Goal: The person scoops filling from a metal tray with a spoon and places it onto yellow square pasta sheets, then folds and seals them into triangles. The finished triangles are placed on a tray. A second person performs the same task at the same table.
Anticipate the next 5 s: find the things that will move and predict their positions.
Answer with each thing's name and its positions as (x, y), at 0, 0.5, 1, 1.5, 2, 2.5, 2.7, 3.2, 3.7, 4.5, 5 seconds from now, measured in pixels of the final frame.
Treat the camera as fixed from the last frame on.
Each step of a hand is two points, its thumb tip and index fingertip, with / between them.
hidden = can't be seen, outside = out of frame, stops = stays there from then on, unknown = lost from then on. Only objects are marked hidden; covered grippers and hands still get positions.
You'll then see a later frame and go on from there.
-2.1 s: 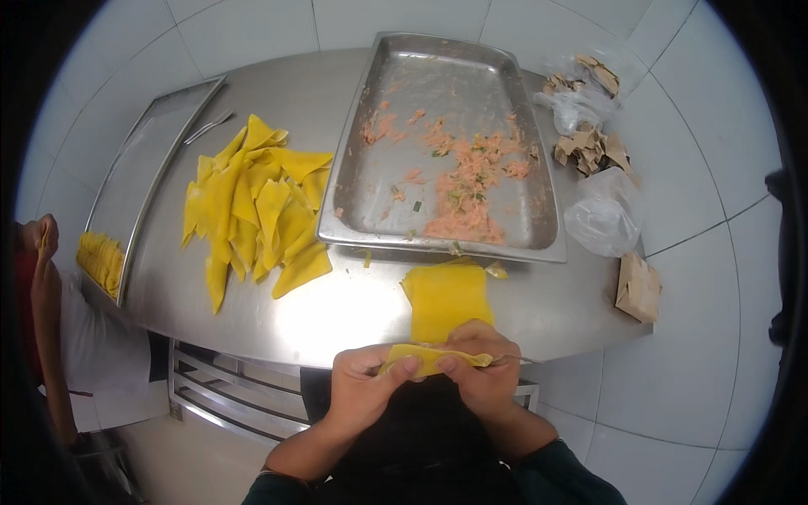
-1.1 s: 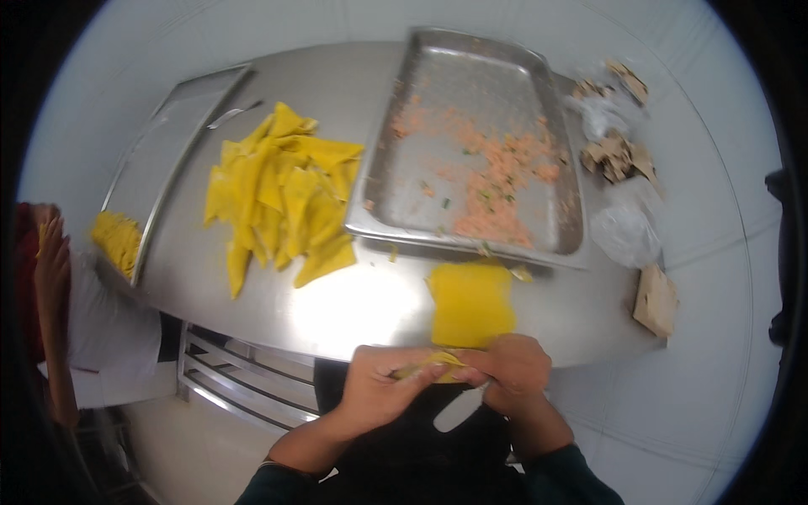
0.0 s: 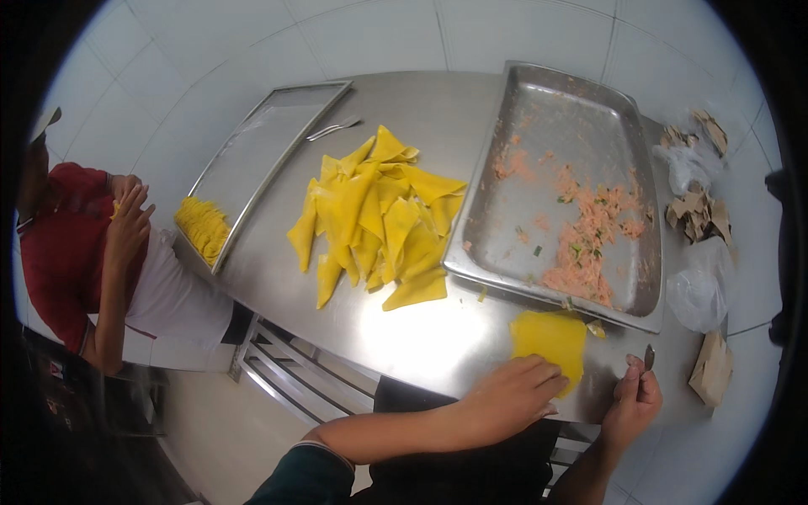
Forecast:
small metal spoon-like spreader: (648, 361) (642, 360) (605, 279) (578, 285) (552, 259) (556, 295) (528, 340) (519, 370) (497, 367) (517, 433) (520, 427)
yellow pasta sheet: (549, 343) (550, 338) (479, 349) (484, 353) (487, 351) (486, 347) (479, 338) (470, 342) (476, 360) (501, 385) (496, 404)
left hand: (550, 404)/(564, 384) (545, 375)/(552, 366) (437, 325)/(470, 313) (452, 342)/(485, 329) (457, 334)/(493, 329) (458, 328)/(491, 321) (447, 321)/(483, 309) (428, 330)/(461, 314) (437, 336)/(474, 320) (500, 407)/(505, 369) (491, 410)/(493, 391)
right hand: (628, 369)/(626, 360) (626, 371)/(626, 355) (635, 306)/(632, 287) (605, 299)/(606, 300) (578, 278)/(575, 268) (576, 296)/(568, 292) (554, 363)/(543, 340) (546, 406)/(536, 377) (530, 402)/(514, 378) (522, 401)/(538, 386) (523, 420)/(527, 392)

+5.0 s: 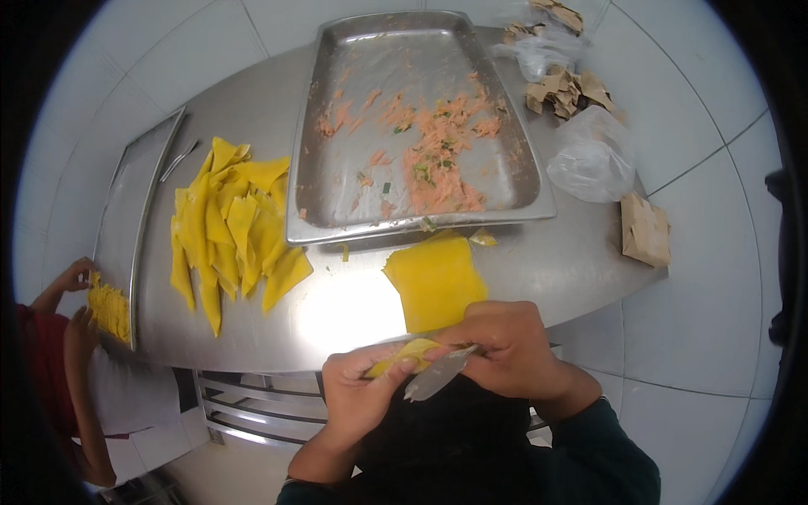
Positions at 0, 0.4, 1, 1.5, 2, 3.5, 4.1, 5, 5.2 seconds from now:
small metal spoon-like spreader: (443, 370) (507, 319) (499, 268) (541, 247) (530, 247) (493, 207) (386, 306) (359, 321) (370, 322)
yellow pasta sheet: (407, 356) (419, 345) (263, 260) hidden hidden hidden hidden hidden hidden
yellow pasta sheet: (437, 283) (437, 283) (437, 283) (437, 272) (433, 269) (376, 305) (370, 310) (343, 308) (337, 308)
left hand: (407, 364)/(402, 344) (405, 349)/(412, 334) (247, 283)/(243, 260) (471, 329)/(469, 298) (461, 304)/(459, 298) (331, 295)/(363, 272) (322, 312)/(353, 283) unknown
right hand: (444, 362)/(429, 332) (430, 359)/(428, 335) (472, 318)/(474, 288) (531, 274)/(530, 260) (534, 274)/(530, 253) (511, 207)/(510, 205) (439, 325)/(400, 304) (417, 334)/(373, 325) (424, 338)/(383, 325)

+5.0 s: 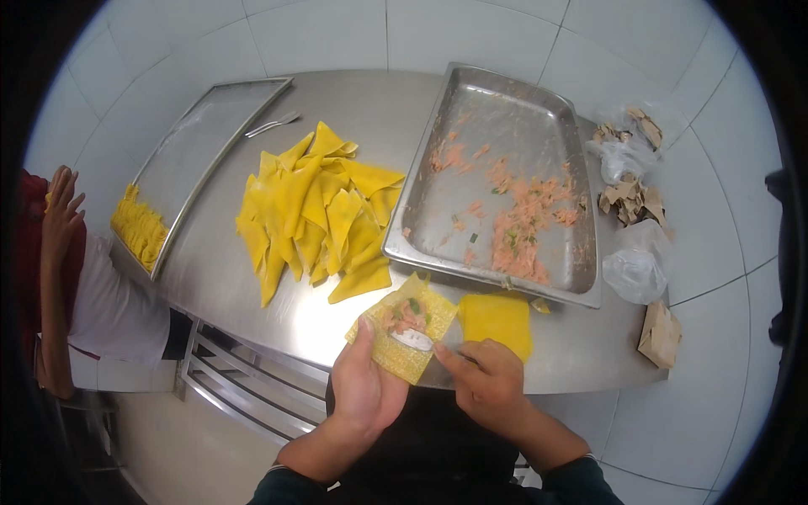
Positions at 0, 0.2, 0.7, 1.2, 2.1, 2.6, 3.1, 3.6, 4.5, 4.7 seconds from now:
small metal spoon-like spreader: (423, 342) (434, 346) (430, 410) (466, 389) (589, 333) (523, 353) (541, 353) (485, 386) (474, 379) (481, 387)
yellow pasta sheet: (404, 327) (398, 325) (422, 339) (434, 353) (441, 344) (454, 367) (455, 370) (446, 379) (442, 377) (442, 372)
right hand: (466, 369)/(440, 349) (471, 374)/(450, 352) (460, 393)/(443, 373) (473, 373)/(483, 359) (515, 367)/(535, 318) (469, 378)/(473, 357) (484, 380)/(489, 358) (485, 380)/(486, 367) (473, 389)/(475, 369) (475, 387)/(479, 368)

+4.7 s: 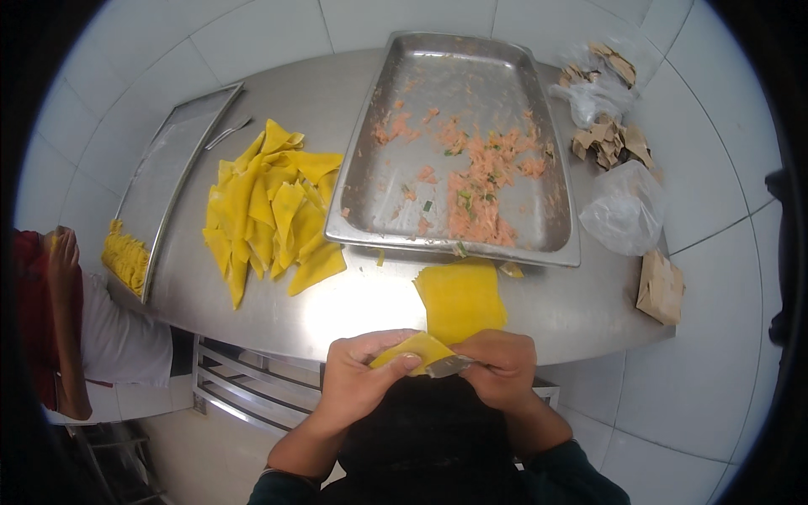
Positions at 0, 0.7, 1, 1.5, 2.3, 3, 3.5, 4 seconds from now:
small metal spoon-like spreader: (451, 366) (440, 337) hidden hidden hidden hidden hidden hidden
yellow pasta sheet: (418, 352) (431, 335) (342, 241) (238, 199) stops
yellow pasta sheet: (461, 299) (461, 299) (461, 299) (461, 299) (465, 283) (470, 291) (408, 301) (413, 295)
left hand: (412, 352)/(417, 338) (394, 347)/(402, 324) (348, 305)/(358, 290) (374, 320)/(379, 304) (509, 334)/(496, 331) (471, 311)/(467, 299) (371, 290)/(402, 282) (375, 285)/(410, 276)
right hand: (445, 367)/(445, 346) (452, 336)/(447, 327) (373, 232)/(355, 210) (534, 205)/(533, 194) (578, 291)/(570, 288) (585, 291)/(576, 287) (641, 279)/(620, 283) (630, 281)/(619, 297)

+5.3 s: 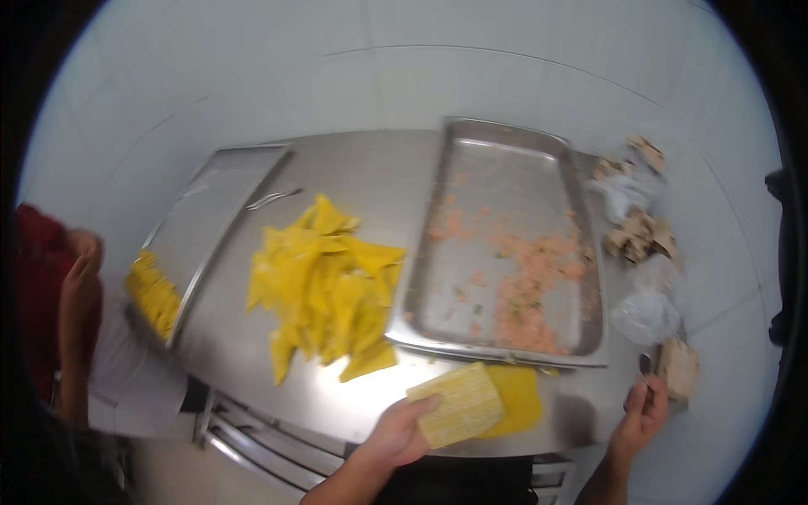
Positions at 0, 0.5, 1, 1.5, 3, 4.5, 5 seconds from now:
small metal spoon-like spreader: (645, 366) (559, 311) (534, 320) (522, 311) (441, 414) hidden (482, 398)
yellow pasta sheet: (456, 404) (452, 406) (455, 407) (454, 407) (420, 410) (402, 400) (410, 412)
left hand: (432, 398)/(456, 386) (427, 394)/(454, 383) (430, 397)/(457, 386) (430, 397)/(457, 384) (386, 404)/(414, 380) (372, 387)/(402, 368) (374, 400)/(406, 378)
right hand: (637, 389)/(641, 380) (574, 328)/(567, 315) (559, 333)/(551, 326) (550, 322)/(540, 316) (478, 436)/(457, 418) (492, 426)/(484, 415) (512, 416)/(507, 403)

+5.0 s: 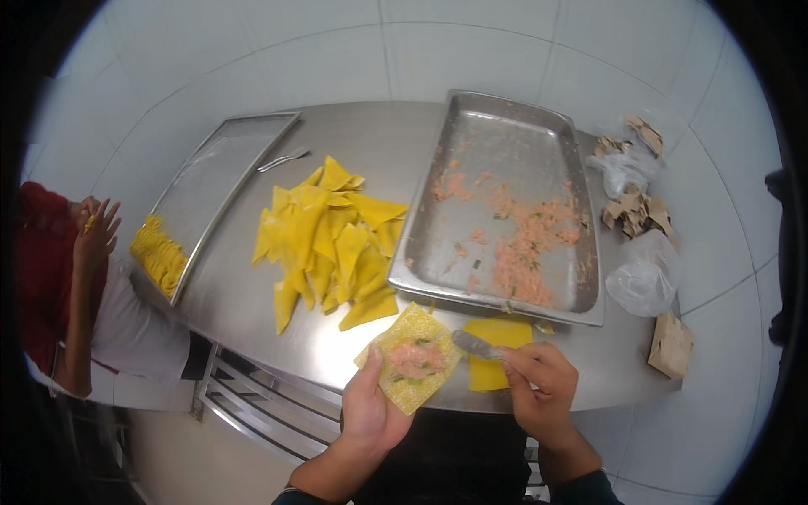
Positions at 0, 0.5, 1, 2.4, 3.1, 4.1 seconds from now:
small metal spoon-like spreader: (480, 347) (454, 349) (543, 294) (467, 378) (468, 434) (485, 408)
yellow pasta sheet: (410, 357) (419, 354) (430, 346) (436, 359) (469, 383) (461, 399)
left hand: (375, 346)/(406, 327) (384, 345)/(415, 325) (389, 335)/(419, 312) (394, 345)/(428, 328) (425, 370)/(465, 361) (462, 403)/(466, 392)
right hand: (509, 367)/(504, 352) (495, 380)/(481, 355) (560, 336)/(556, 310) (497, 402)/(490, 382) (484, 413)/(482, 399) (493, 406)/(496, 387)

